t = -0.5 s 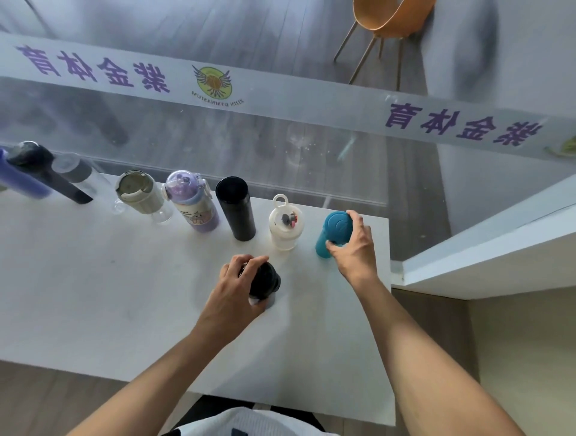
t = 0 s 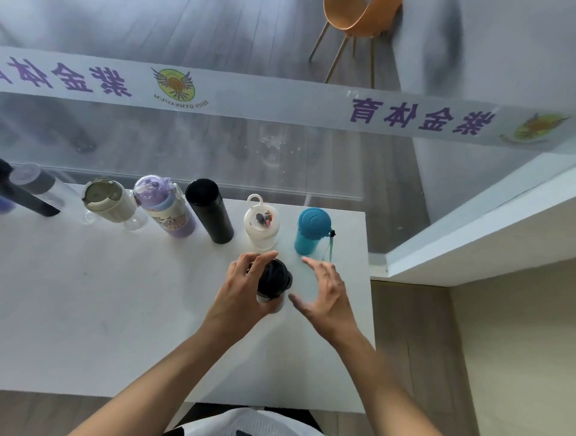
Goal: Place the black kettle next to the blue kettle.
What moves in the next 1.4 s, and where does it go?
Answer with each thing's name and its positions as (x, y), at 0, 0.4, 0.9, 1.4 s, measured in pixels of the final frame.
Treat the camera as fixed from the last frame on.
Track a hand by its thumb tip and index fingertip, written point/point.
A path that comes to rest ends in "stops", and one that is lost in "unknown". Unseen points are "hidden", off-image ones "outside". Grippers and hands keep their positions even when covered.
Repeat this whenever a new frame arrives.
black kettle with white label: (272, 282) (316, 282) (361, 251) (360, 237)
left hand: (281, 300)/(276, 255) (321, 303)/(321, 256) (308, 263)/(316, 228) (308, 266)/(316, 229)
right hand: (289, 291)/(306, 256) (304, 302)/(320, 271) (346, 266)/(364, 250) (345, 250)/(365, 232)

